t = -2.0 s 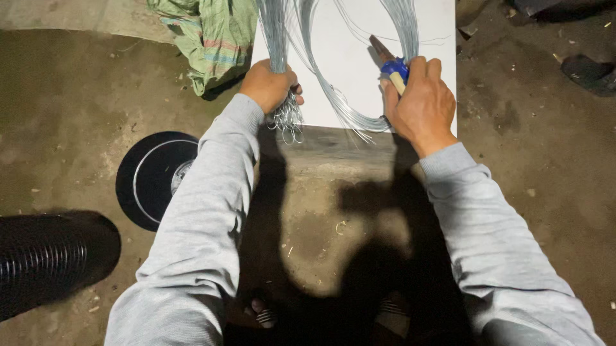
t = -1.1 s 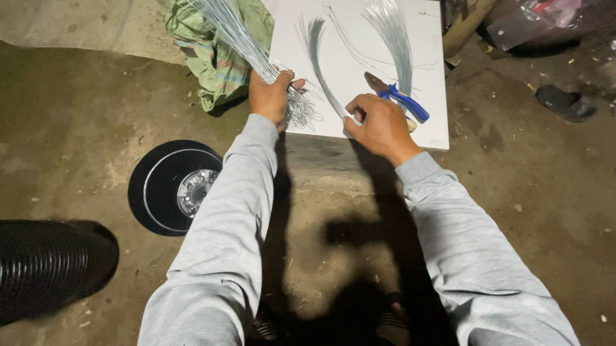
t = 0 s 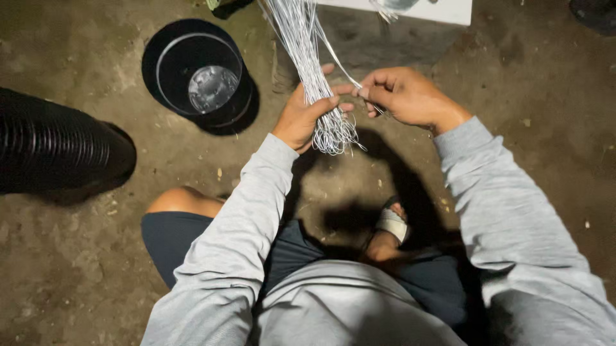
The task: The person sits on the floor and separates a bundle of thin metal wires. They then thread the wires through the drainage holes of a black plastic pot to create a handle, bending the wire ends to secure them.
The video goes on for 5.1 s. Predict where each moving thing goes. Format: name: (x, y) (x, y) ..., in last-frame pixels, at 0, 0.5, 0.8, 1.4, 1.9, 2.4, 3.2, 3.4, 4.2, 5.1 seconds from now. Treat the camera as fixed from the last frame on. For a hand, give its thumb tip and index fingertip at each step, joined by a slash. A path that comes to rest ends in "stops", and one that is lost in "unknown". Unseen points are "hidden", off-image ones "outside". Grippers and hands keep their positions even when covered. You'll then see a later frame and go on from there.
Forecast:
large bundle of thin metal wires: (308, 62) (289, 81) (240, 74) (296, 122) (284, 94) (274, 79) (224, 66) (253, 62) (223, 54) (303, 58)
looped wire hanger strands: (345, 73) (353, 114) (356, 119) (420, 85) (342, 85) (315, 93) (347, 75) (319, 86) (297, 136) (315, 158)
left hand: (335, 100)/(331, 66) (322, 112)/(317, 102) (276, 85)/(262, 70) (326, 158)/(320, 154) (337, 129)/(328, 133) (316, 109)/(317, 102) (286, 87)/(290, 89) (314, 97)/(318, 90) (294, 83)/(302, 80) (350, 106)/(356, 113)
right hand: (364, 92)/(359, 98) (391, 141)/(391, 147) (400, 153)/(390, 157) (444, 122)/(442, 128) (366, 143)/(356, 143) (347, 152)/(343, 160) (367, 125)/(361, 127) (341, 138)/(335, 148) (342, 136)/(338, 144) (360, 98)/(354, 106)

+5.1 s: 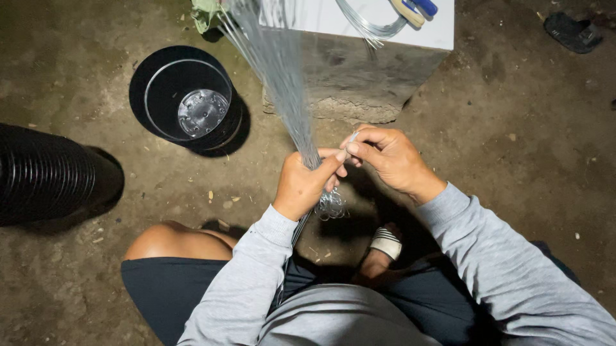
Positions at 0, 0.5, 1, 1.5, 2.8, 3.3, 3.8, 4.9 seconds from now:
large bundle of thin metal wires: (293, 111) (311, 123) (327, 126) (327, 119) (274, 112) (124, 110) (229, 104) (303, 102)
looped wire hanger strands: (308, 213) (314, 218) (320, 223) (320, 224) hidden (367, 180) stops
looped wire hanger strands: hidden hidden hidden hidden (323, 143) (353, 110) (295, 132) (315, 205)
left hand: (341, 156)/(347, 161) (347, 168)/(351, 174) (350, 174)/(353, 174) (339, 158)/(341, 169) (321, 147)/(322, 133) (196, 101)/(194, 87) (298, 131)/(297, 120) (339, 147)/(346, 146)
right hand: (350, 147)/(345, 154) (361, 161)/(356, 160) (367, 164)/(365, 165) (339, 163)/(352, 162) (347, 160)/(336, 166) (396, 144)/(391, 152) (335, 184)/(330, 193) (359, 150)/(343, 108)

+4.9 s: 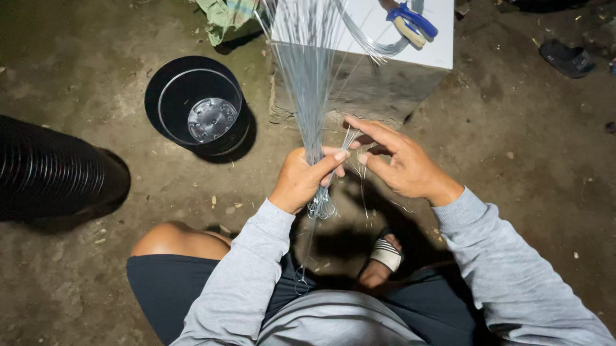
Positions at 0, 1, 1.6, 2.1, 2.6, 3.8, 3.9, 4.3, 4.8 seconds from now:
large bundle of thin metal wires: (310, 111) (346, 126) (370, 130) (344, 122) (280, 110) (287, 115) stops
looped wire hanger strands: (316, 211) (312, 223) (316, 228) (318, 224) hidden hidden hidden hidden hidden
left hand: (342, 156)/(349, 155) (357, 170)/(359, 172) (365, 176)/(357, 188) (346, 160)/(346, 170) (314, 134)/(309, 106) (333, 151)/(330, 140) (332, 148)/(329, 145) (338, 158)/(328, 124) (335, 153)/(328, 142)
right hand: (362, 159)/(348, 118) (369, 164)/(364, 161) (377, 169)/(384, 168) (351, 163)/(366, 162) (347, 167)/(344, 159) (361, 170)/(358, 175) (359, 174)/(355, 175) (365, 174)/(363, 178) (358, 171)/(350, 167)

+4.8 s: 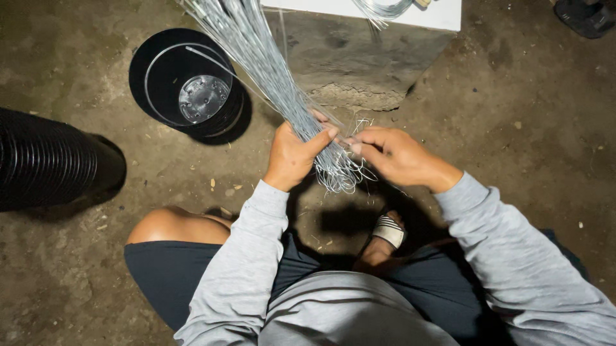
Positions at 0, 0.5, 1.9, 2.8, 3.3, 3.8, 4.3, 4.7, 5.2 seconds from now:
large bundle of thin metal wires: (281, 91) (280, 95) (214, 92) (319, 103) (328, 105) (330, 104) (354, 111) (371, 111) (325, 93)
looped wire hanger strands: (322, 112) (325, 121) (295, 154) (330, 178) (331, 185) (330, 192) (315, 213) (316, 217) (329, 184)
left hand: (332, 131)/(325, 120) (334, 133)/(332, 131) (269, 103)/(278, 99) (346, 143)/(348, 145) (352, 147)/(356, 148) (355, 140)/(360, 147) (361, 150)/(361, 157) (364, 154)/(359, 165) (335, 131)/(334, 128)
right hand: (357, 149)/(349, 145) (351, 148)/(356, 151) (330, 208)/(330, 231) (370, 121)/(368, 92) (371, 127)/(364, 112) (365, 128)/(360, 135) (375, 147)/(370, 144) (381, 150)/(385, 144) (369, 120)/(380, 121)

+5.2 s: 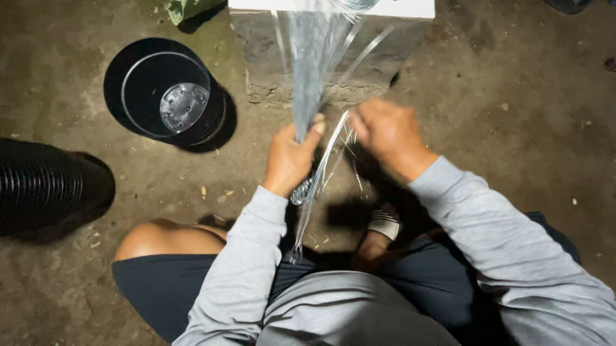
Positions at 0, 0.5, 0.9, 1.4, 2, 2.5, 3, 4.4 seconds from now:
large bundle of thin metal wires: (306, 91) (258, 95) (253, 102) (254, 101) (268, 96) (277, 99) (247, 89) (239, 94)
looped wire hanger strands: hidden hidden hidden hidden hidden (316, 121) (307, 112) (300, 167)
left hand: (318, 129)/(319, 126) (293, 114)/(296, 90) (302, 122)/(298, 92) (313, 131)/(309, 103) (324, 134)/(324, 116) (315, 134)/(318, 122) (278, 110)/(282, 104) (291, 115)/(300, 109)
right hand: (352, 116)/(363, 115) (329, 151)/(326, 147) (353, 146)/(337, 136) (344, 138)/(336, 135) (337, 144)/(338, 138) (340, 144)/(342, 146) (354, 141)/(351, 148) (338, 149)/(331, 140)

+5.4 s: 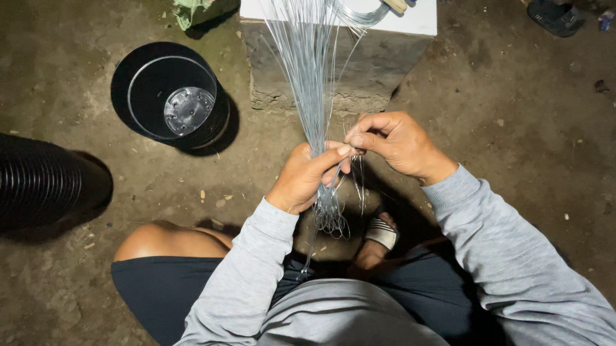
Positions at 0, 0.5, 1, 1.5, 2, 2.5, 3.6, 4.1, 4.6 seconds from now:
large bundle of thin metal wires: (313, 115) (318, 113) (340, 115) (333, 112) (256, 95) (249, 103) (236, 100) (200, 104) (204, 103)
looped wire hanger strands: (320, 213) (322, 211) (320, 217) (320, 214) (337, 195) hidden hidden hidden hidden
looped wire hanger strands: hidden hidden hidden hidden hidden (310, 146) (318, 130) (341, 79) (283, 147)
left hand: (345, 149)/(354, 153) (346, 151)/(356, 154) (355, 160)/(361, 162) (343, 151)/(346, 160) (286, 115)/(288, 104) (291, 119)/(291, 100) (276, 114)/(269, 109) (264, 115)/(262, 111) (261, 114)/(261, 100)
right hand: (355, 139)/(350, 141) (358, 138)/(351, 136) (367, 154)/(363, 151) (349, 159)/(355, 155) (372, 127)/(385, 111) (331, 157)/(326, 154) (374, 151)/(376, 151) (366, 139)/(357, 146) (328, 205)/(330, 219)

